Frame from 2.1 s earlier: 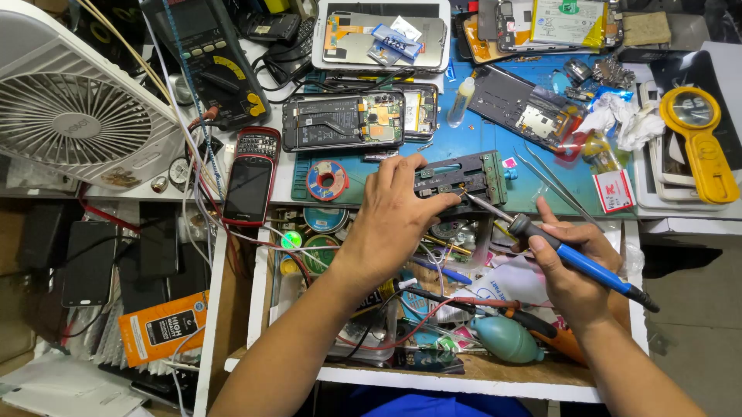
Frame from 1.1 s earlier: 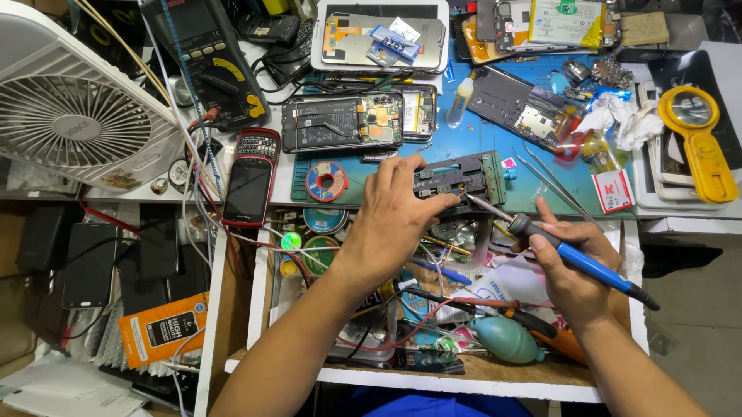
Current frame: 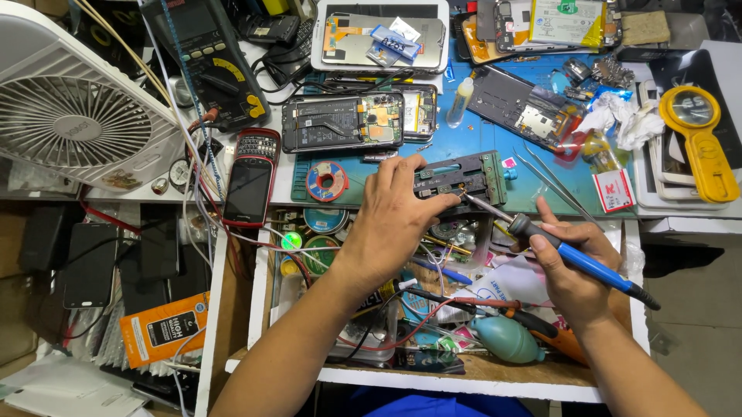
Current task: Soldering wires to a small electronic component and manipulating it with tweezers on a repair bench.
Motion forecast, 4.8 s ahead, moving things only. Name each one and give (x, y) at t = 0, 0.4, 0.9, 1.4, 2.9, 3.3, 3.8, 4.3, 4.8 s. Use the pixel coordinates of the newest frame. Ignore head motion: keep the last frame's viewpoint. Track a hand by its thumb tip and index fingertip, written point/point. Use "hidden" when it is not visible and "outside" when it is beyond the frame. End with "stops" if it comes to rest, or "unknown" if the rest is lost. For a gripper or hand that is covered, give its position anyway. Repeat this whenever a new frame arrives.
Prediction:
blue-handled soldering iron: (562, 249) (562, 249) (563, 248) (665, 229) (628, 176) (565, 156) (480, 127) (475, 145) (477, 147)
tiny electronic component with wires: (458, 191) (458, 191) (457, 191) (457, 185) hidden hidden (410, 156) (420, 167) (459, 199)
left hand: (436, 208)/(457, 197) (434, 209)/(457, 197) (434, 208)/(457, 197) (430, 219)/(443, 186) (464, 184)/(456, 178) (457, 171)/(449, 169) (403, 158)/(400, 161) (414, 170)/(412, 168) (453, 203)/(450, 198)
right hand: (536, 237)/(548, 235) (537, 239)/(549, 235) (538, 237)/(549, 235) (641, 231)/(664, 210) (606, 193)/(645, 141) (551, 170)/(616, 91) (464, 143)/(495, 102) (481, 145)/(486, 110) (487, 209)/(481, 202)

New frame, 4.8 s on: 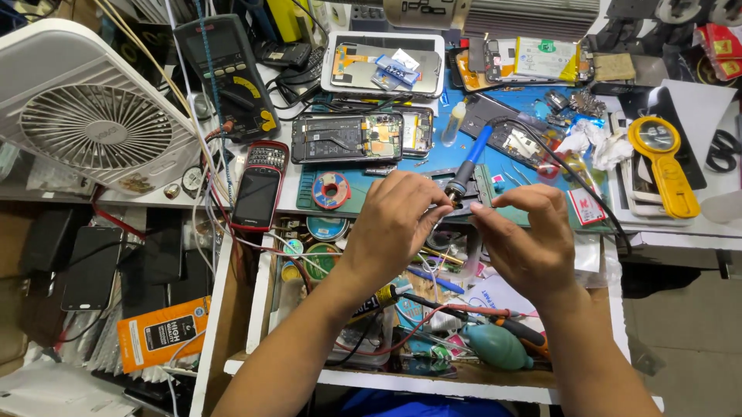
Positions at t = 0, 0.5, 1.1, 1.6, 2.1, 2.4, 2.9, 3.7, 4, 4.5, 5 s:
curved metal tweezers: (518, 177) (518, 177) (518, 177) (518, 177) (518, 177) (530, 188) (463, 142) (455, 126) stops
tiny electronic component with wires: (453, 204) (460, 211) (470, 210) (470, 210) (430, 180) (431, 179) (425, 179) stops
left hand: (448, 208)/(446, 203) (453, 210)/(455, 204) (457, 212)/(459, 208) (456, 209)/(457, 207) (423, 188)/(424, 178) (423, 186)/(424, 180) (419, 185)/(420, 179) stops
right hand: (479, 214)/(473, 207) (468, 215)/(466, 210) (481, 211)/(478, 208) (479, 211)/(474, 211) (540, 206)/(546, 191) (543, 207)/(541, 182) (541, 140)/(538, 125) (506, 144)/(501, 129) stops

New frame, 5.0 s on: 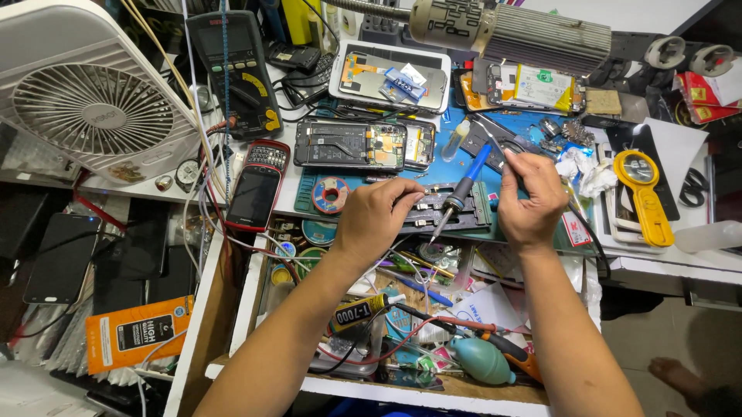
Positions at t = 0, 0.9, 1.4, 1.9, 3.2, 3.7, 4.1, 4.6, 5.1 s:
curved metal tweezers: (499, 140) (519, 218) (473, 239) (464, 239) (462, 240) (464, 240) (467, 243) (524, 219) (552, 220)
tiny electronic component with wires: (427, 190) (436, 210) (440, 220) (440, 220) (439, 220) (440, 221) (438, 221) (435, 205) (437, 205)
left hand: (420, 193)/(422, 192) (429, 211)/(427, 205) (433, 216)/(435, 213) (431, 216)/(435, 213) (432, 217)/(436, 214) (432, 216)/(436, 214) (430, 215)/(435, 212) (428, 206)/(431, 202) (428, 204)/(432, 203)
right hand: (510, 162)/(505, 151) (528, 240)/(545, 219) (488, 247)/(488, 242) (487, 241)/(483, 240) (485, 241)/(481, 241) (487, 242)/(482, 241) (488, 244)/(486, 245) (525, 230)/(527, 218) (520, 234)/(516, 220)

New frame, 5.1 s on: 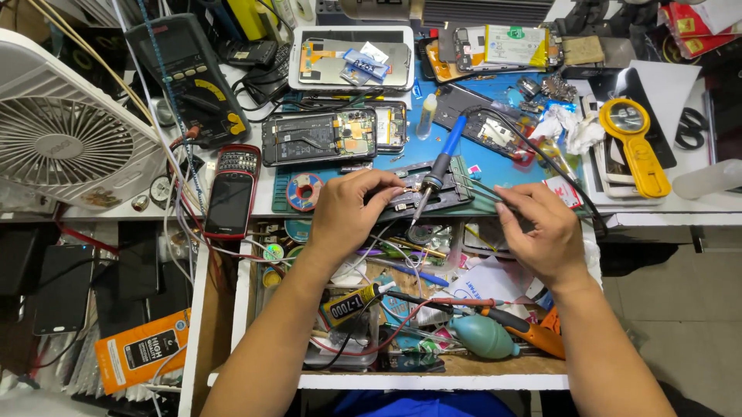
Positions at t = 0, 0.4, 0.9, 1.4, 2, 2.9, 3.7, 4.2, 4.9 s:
curved metal tweezers: (493, 195) (480, 196) (475, 194) stops

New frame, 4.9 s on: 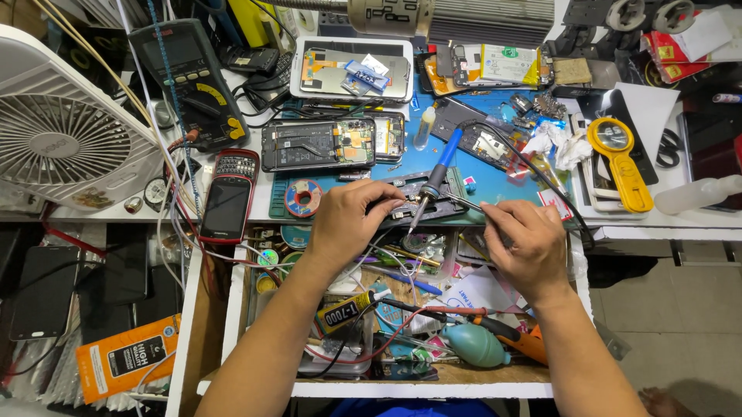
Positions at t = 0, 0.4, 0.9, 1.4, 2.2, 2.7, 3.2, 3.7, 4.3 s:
curved metal tweezers: (470, 205) (470, 205) (472, 205) (477, 204) (485, 207) (470, 216) (467, 220) (457, 224) (456, 225)
right hand: (490, 219)/(482, 211) (490, 219)/(481, 210) (492, 218)/(483, 210) (497, 218)/(488, 209) (502, 217)/(492, 210) (491, 228)/(482, 219) (487, 232)/(476, 221) (479, 235)/(466, 226) (478, 235)/(465, 226)

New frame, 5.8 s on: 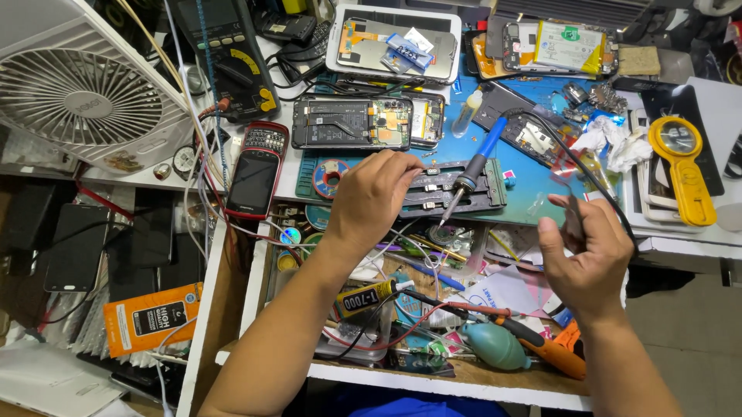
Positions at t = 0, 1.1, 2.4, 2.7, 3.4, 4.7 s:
blue-handled soldering iron: (481, 156) (605, 160) hidden hidden hidden hidden
curved metal tweezers: (573, 214) (631, 192) hidden hidden hidden hidden
tiny electronic component with wires: (425, 168) (407, 149) (407, 150) (406, 151) (411, 153) hidden
left hand: (418, 173)/(416, 168) (403, 156)/(397, 153) (403, 155)/(401, 154) (401, 156)/(398, 153) (403, 157)/(398, 157) (411, 165)/(407, 161)
right hand: (549, 218)/(551, 203) (620, 145)/(604, 143) unknown

